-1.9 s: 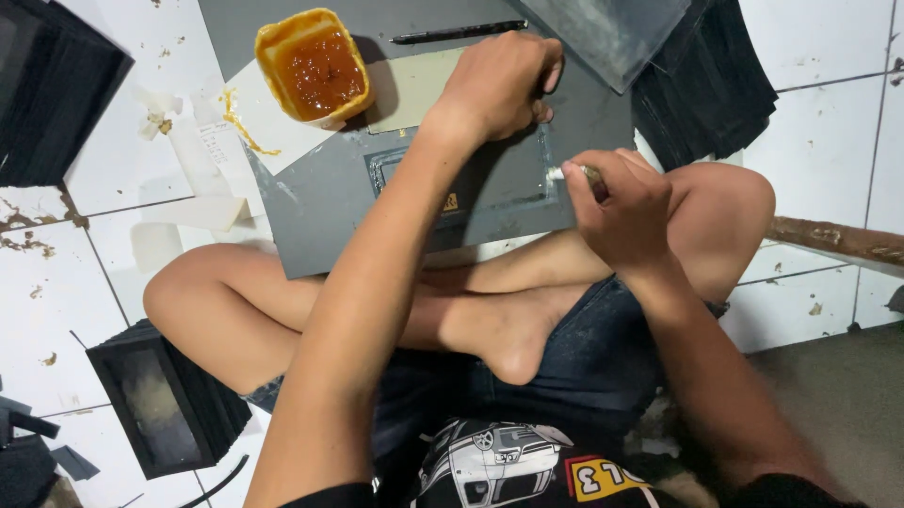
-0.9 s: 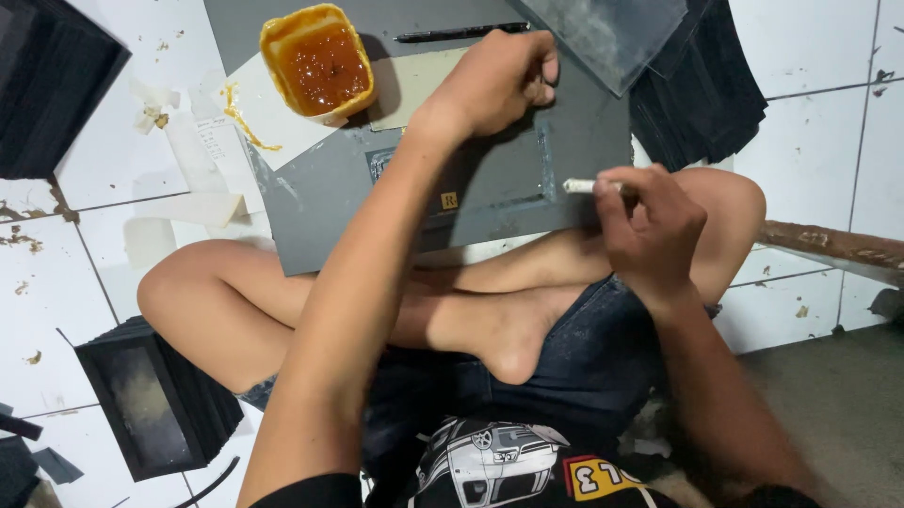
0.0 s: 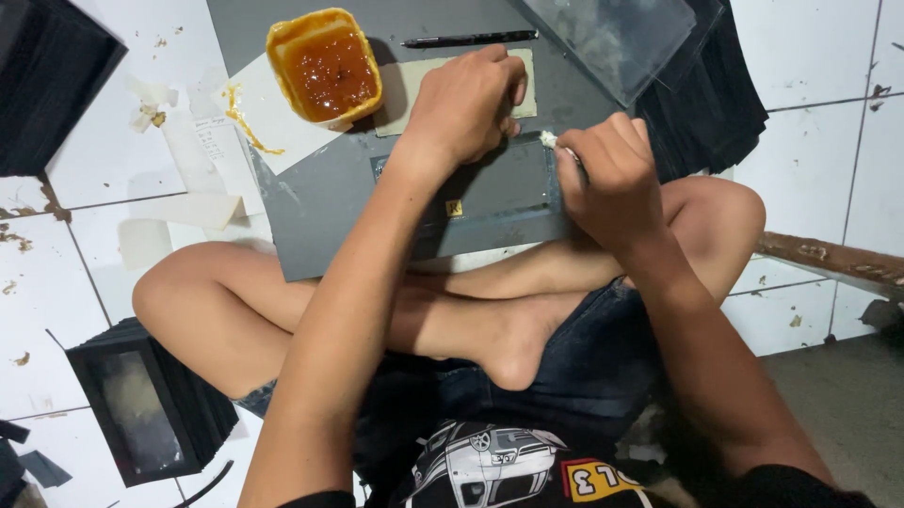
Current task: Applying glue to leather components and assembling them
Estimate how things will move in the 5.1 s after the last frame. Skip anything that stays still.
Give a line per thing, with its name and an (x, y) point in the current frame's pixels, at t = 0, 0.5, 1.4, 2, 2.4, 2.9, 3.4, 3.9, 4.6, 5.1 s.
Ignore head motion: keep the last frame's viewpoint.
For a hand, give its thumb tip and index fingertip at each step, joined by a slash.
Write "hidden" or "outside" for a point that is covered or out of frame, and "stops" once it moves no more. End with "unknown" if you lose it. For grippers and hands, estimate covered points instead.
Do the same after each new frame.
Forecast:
white glue applicator stick: (562, 148) (605, 153) (577, 189) (577, 202) (567, 153) (463, 41) (484, 31) stops
clear plastic sheet: hidden hidden hidden hidden hidden hidden (658, 23) (747, 67) (734, 221) (430, 301)
clear plastic sheet: hidden hidden hidden hidden hidden hidden (658, 23) (747, 67) (744, 219) (792, 140)
left hand: (503, 126)/(503, 102) (503, 123)/(508, 96) (350, 227)/(347, 196) (373, 240)/(363, 205) (335, 227)/(345, 209) (327, 206)/(331, 188) (396, 211)/(393, 250) (673, 173)/(676, 165) (725, 280)/(726, 276) (336, 336)/(340, 318)
right hand: (566, 150)/(561, 151) (615, 155)/(614, 150) (583, 208)/(588, 191) (591, 223)/(590, 204) (572, 175)/(584, 145) (452, 76)/(464, 70) (714, 64)/(701, 65) (737, 128)/(727, 120) (754, 267)/(730, 274) outside/(895, 202)

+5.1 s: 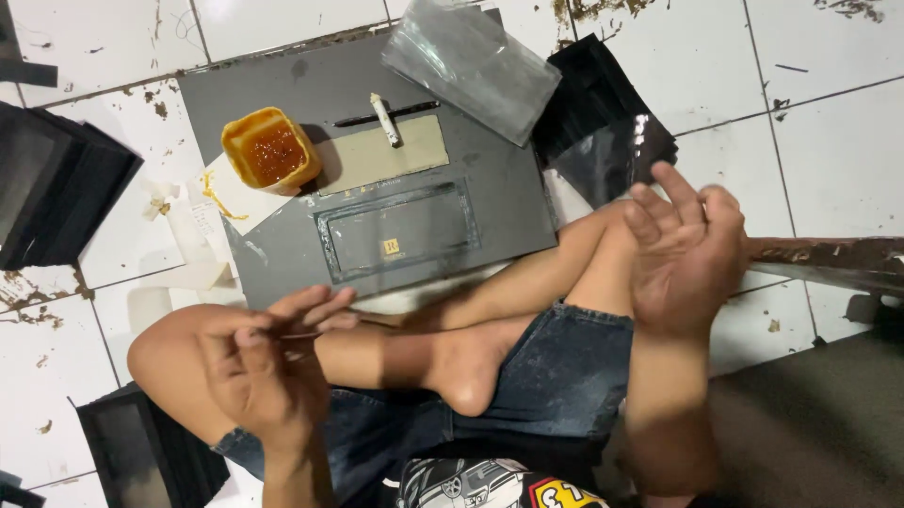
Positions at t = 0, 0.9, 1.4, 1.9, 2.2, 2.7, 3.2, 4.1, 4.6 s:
clear plastic sheet: (332, 310) (393, 249) (407, 275) (421, 260) (416, 235) (416, 234) (412, 235) stops
left hand: (246, 335)/(258, 325) (367, 318)/(369, 309) (364, 308)/(328, 269) (338, 275)/(354, 256) (341, 247)/(357, 233) (347, 243)/(361, 230) (347, 242)/(361, 231) (328, 249)/(320, 227) (325, 252)/(318, 236)
right hand: (720, 198)/(703, 198) (522, 221)/(495, 186) (537, 254)/(448, 241) (530, 228)/(504, 207) (506, 199)/(503, 179) (482, 209)/(478, 194) (470, 219)/(465, 199) stops

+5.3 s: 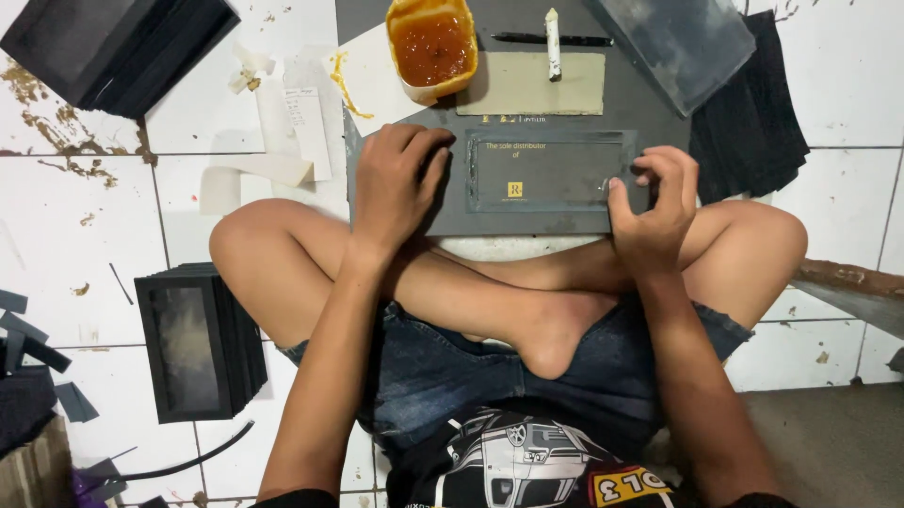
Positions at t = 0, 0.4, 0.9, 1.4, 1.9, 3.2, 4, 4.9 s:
left hand: (445, 151)/(449, 138) (457, 141)/(448, 133) (452, 143)/(441, 140) (455, 142)/(446, 139) (464, 139)/(456, 140) (486, 165)/(489, 139) (592, 155)/(613, 141) (494, 187)/(486, 142)
right hand: (613, 177)/(634, 166) (485, 199)/(486, 205) (474, 237)/(474, 253) (525, 178)/(513, 194) (638, 178)/(623, 191) (645, 237)/(646, 238) (625, 230)/(615, 201) (640, 193)/(660, 167)

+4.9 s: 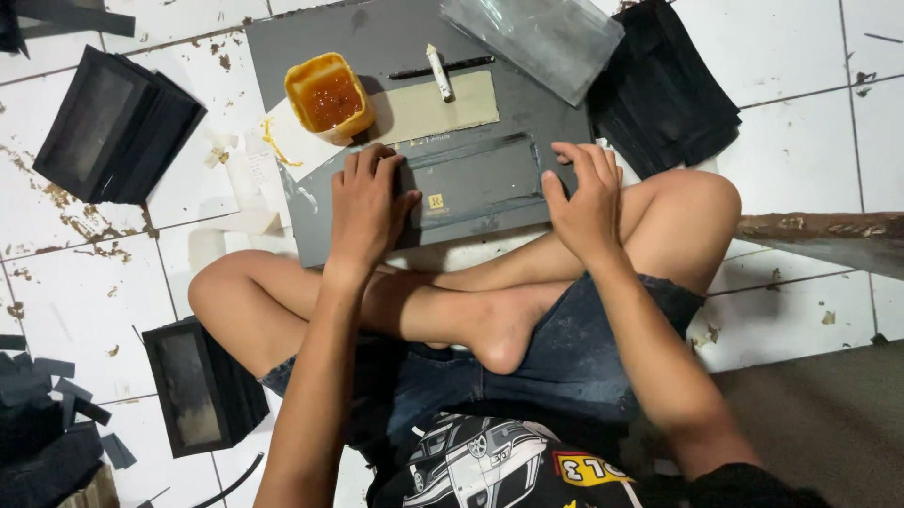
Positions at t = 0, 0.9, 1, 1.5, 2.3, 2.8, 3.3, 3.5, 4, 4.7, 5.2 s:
black leather window frame: (470, 179) (427, 168) (426, 168) (430, 175) (431, 177) (425, 181) stops
clear plastic sheet: (470, 179) (427, 168) (426, 168) (430, 175) (431, 177) (425, 181) stops
left hand: (418, 198)/(400, 160) (372, 236)/(351, 196) (370, 232)/(352, 185) (361, 224)/(354, 184) (389, 217)/(381, 171) (456, 173)/(467, 128) (356, 207)/(350, 174) (370, 216)/(358, 179) (358, 210)/(361, 178) (336, 179)/(327, 173) (336, 180)/(326, 174)
right hand: (545, 176)/(552, 148) (520, 185)/(520, 139) (507, 184)/(510, 136) (520, 204)/(527, 164) (496, 208)/(503, 153) (500, 200)/(485, 154) (472, 257)/(451, 223) (422, 270)/(396, 245) (501, 240)/(487, 223) (380, 262)/(371, 252) (406, 200)/(380, 160)

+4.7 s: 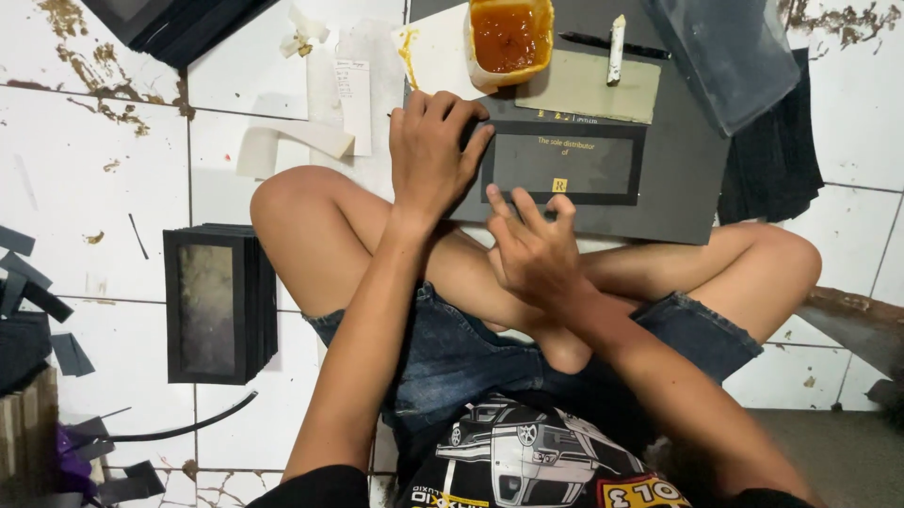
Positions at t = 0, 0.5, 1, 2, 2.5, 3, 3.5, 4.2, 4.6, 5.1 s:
black leather window frame: (564, 162) (564, 162) (564, 162) (564, 162) (583, 158) (571, 155) (695, 210) (289, 300) (199, 321) (215, 311)
clear plastic sheet: (564, 162) (564, 162) (564, 162) (564, 162) (583, 158) (571, 155) (695, 210) (289, 300) (199, 321) (215, 311)
left hand: (486, 126)/(481, 116) (489, 127)/(481, 117) (489, 127)/(491, 113) (623, 159)/(657, 111) (524, 161)/(526, 110) (529, 134)/(514, 118) (704, 234)/(705, 221) (220, 373)/(217, 364) (178, 393)/(173, 384) (197, 386)/(187, 375)
right hand: (499, 234)/(496, 221) (545, 174)/(542, 122) (668, 162)/(651, 156) (639, 236)/(642, 202) (690, 240)/(683, 241) (697, 235)/(696, 235) (736, 245)/(745, 195) (354, 281)/(343, 242) (212, 264)/(192, 260) (227, 246)/(205, 241)

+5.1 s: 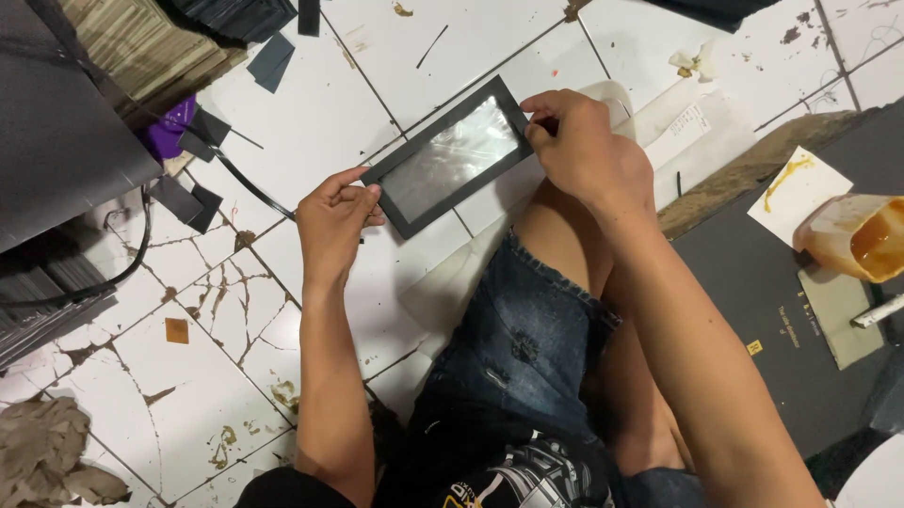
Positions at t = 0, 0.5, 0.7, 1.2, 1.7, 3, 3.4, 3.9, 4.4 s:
black leather window frame: (449, 155) (452, 154) (467, 146) stops
clear plastic sheet: (449, 155) (452, 154) (467, 146) stops
dark blue-grey leather window frame: hidden hidden hidden hidden hidden outside (808, 388) (799, 402) (836, 384)
left hand: (375, 190)/(370, 173) (379, 189)/(366, 165) (356, 167)/(346, 152) (522, 170)/(527, 185) (797, 376)/(750, 401) (868, 424)/(856, 414) (795, 329)/(790, 299) (762, 375)/(787, 342) (831, 338)/(883, 310)
right hand: (538, 131)/(528, 109) (539, 134)/(530, 113) (564, 114)/(560, 86) (662, 314)/(661, 296) (817, 477)/(814, 479) outside (874, 441)/outside (823, 432)/(844, 437) (844, 427)/(856, 426)

